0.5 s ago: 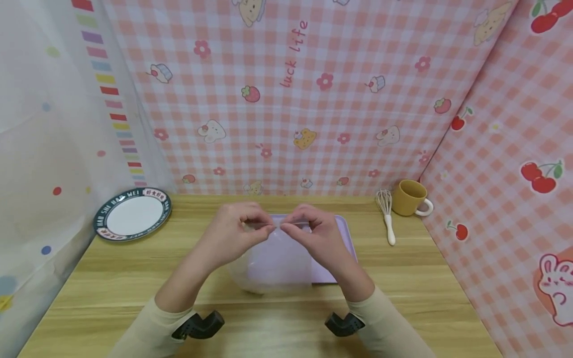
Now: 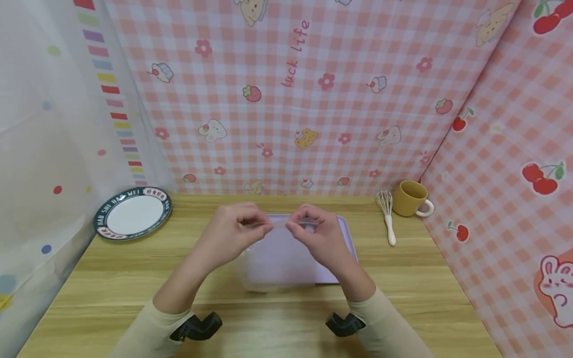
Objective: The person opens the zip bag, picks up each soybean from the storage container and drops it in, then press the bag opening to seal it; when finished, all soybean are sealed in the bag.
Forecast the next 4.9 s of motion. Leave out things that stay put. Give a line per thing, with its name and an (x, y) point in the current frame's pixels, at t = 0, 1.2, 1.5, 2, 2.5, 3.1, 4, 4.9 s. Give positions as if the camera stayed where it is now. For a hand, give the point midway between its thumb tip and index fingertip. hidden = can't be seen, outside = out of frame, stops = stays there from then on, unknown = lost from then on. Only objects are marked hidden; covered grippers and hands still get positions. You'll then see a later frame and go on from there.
left hand: (271, 226) (277, 228) (274, 227) (276, 227) (273, 228) (267, 229) (256, 225) (243, 219)
right hand: (286, 223) (283, 226) (285, 227) (283, 226) (281, 229) (281, 232) (293, 226) (316, 220)

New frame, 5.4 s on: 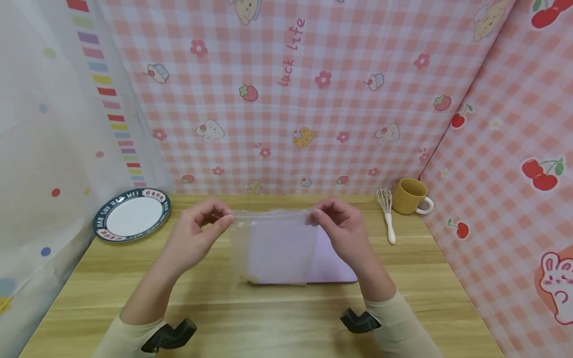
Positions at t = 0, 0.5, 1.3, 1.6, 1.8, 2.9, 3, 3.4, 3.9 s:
clear zip bag with soybeans: (272, 249) (266, 253) (216, 252) (203, 250) (201, 247) (208, 239) (208, 239) (212, 241) (214, 241)
left hand: (234, 216) (230, 212) (183, 207) (173, 204) (174, 202) (187, 190) (189, 192) (194, 197) (197, 198)
right hand: (312, 212) (304, 211) (260, 214) (247, 211) (239, 208) (239, 191) (240, 193) (243, 197) (244, 199)

